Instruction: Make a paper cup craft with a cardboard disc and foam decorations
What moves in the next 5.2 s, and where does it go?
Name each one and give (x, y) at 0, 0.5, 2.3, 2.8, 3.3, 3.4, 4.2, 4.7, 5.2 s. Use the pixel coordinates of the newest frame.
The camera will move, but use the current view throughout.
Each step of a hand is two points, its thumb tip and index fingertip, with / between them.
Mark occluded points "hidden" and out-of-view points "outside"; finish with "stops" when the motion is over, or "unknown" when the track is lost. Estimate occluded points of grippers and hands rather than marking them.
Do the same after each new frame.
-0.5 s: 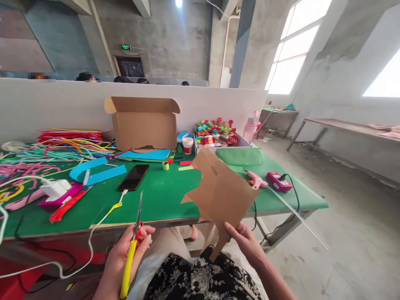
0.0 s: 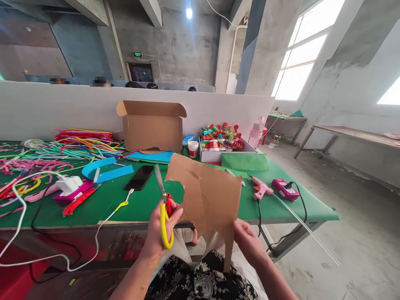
yellow and red scissors: (166, 208) (167, 205) hidden hidden hidden (195, 240) (193, 244) (194, 238) (182, 230)
brown cardboard sheet: (208, 198) (206, 190) (207, 181) (198, 185) (201, 189) (201, 189) (197, 188) (195, 187) (185, 187)
right hand: (233, 221)/(226, 228) (207, 223)/(204, 230) (222, 207)/(225, 208) (229, 208)/(224, 205) (228, 215)/(223, 212) (228, 215)/(224, 214) unknown

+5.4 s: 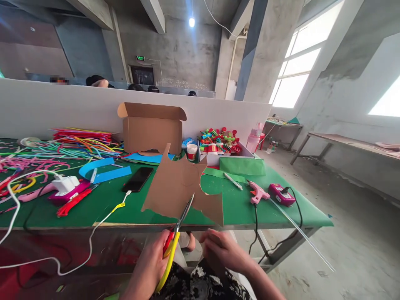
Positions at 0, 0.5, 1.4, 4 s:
yellow and red scissors: (175, 231) (188, 240) (183, 266) (190, 228)
brown cardboard sheet: (180, 189) (194, 191) (183, 217) (217, 202)
left hand: (174, 246)/(173, 248) (177, 253)/(181, 248) (180, 272)/(181, 276) (204, 230)/(209, 233)
right hand: (207, 239)/(203, 248) (241, 220)/(226, 217) (215, 236)/(217, 243) (220, 223)/(213, 236)

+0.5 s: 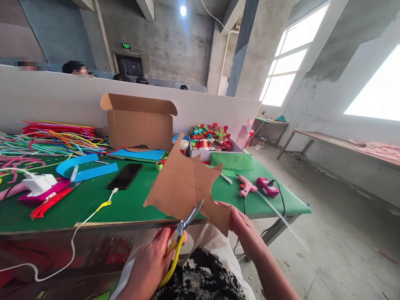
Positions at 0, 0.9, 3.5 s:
yellow and red scissors: (179, 233) (174, 258) (180, 222)
brown cardboard sheet: (184, 185) (174, 211) (208, 195)
left hand: (168, 246)/(172, 241) (171, 264)/(172, 268) (194, 222)/(199, 225)
right hand: (230, 211)/(216, 209) (205, 227)/(207, 234) (210, 215)/(204, 227)

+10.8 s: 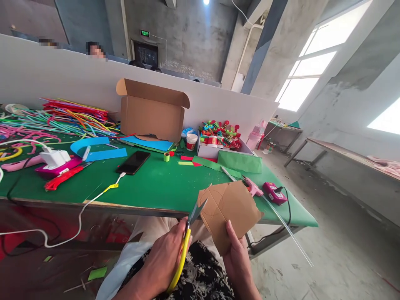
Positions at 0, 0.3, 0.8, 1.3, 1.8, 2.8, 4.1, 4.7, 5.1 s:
yellow and red scissors: (188, 230) (189, 228) (189, 227) (189, 230) (189, 231) (189, 234) (187, 236) (188, 239) (188, 241)
brown cardboard sheet: (229, 211) (226, 213) (227, 214) (229, 215) (229, 215) (228, 216) (232, 219) stops
left hand: (188, 235)/(192, 219) (191, 232)/(194, 217) (188, 232)/(192, 221) (188, 236)/(193, 225) (188, 239)/(192, 224) (189, 242)/(191, 238) (187, 241)/(192, 227) (187, 243)/(188, 231) (181, 249)/(187, 235)
right hand: (229, 220)/(224, 214) (227, 223)/(222, 215) (226, 224)/(223, 215) (228, 225)/(224, 216) (229, 224)/(226, 215) (229, 225)/(226, 217) (232, 230)/(230, 225) (232, 233)/(230, 230) (235, 234)/(230, 230)

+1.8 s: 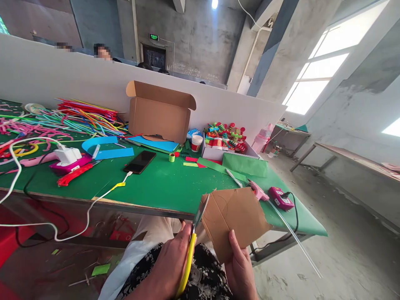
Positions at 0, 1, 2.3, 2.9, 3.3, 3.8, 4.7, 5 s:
yellow and red scissors: (193, 233) (193, 237) (191, 238) (192, 241) (192, 243) (191, 246) (188, 252) (190, 252)
brown cardboard sheet: (234, 219) (233, 220) (237, 224) (236, 227) (237, 227) (239, 227) (239, 232) (237, 233)
left hand: (192, 241)/(196, 227) (193, 245)/(195, 241) (191, 243)/(196, 229) (191, 246)/(192, 234) (185, 251)/(190, 237) (184, 255)/(190, 242) (180, 257)/(186, 248) (184, 256)/(191, 246)
right hand: (234, 229)/(230, 219) (234, 230)/(230, 221) (237, 235)/(234, 230) (237, 238)/(234, 234) (240, 239)/(235, 235) (242, 240)/(237, 236) (246, 243)/(241, 237) (244, 245)/(241, 241)

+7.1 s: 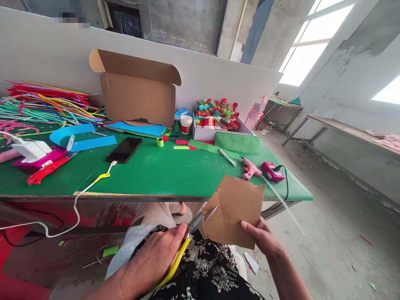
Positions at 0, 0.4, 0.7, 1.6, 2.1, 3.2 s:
yellow and red scissors: (188, 235) (187, 236) (186, 238) (185, 233) (194, 140) (192, 149)
brown cardboard sheet: (234, 209) (233, 210) (233, 211) (231, 205) (216, 96) (222, 115)
left hand: (180, 242)/(185, 236) (179, 242)/(184, 238) (176, 245)/(182, 240) (178, 238)/(183, 232) (202, 139)/(198, 143) (195, 150)/(196, 147)
right hand: (242, 222)/(238, 216) (242, 222)/(236, 214) (243, 223)/(236, 215) (243, 209)/(236, 208) (212, 124)/(208, 125) (206, 126)/(208, 128)

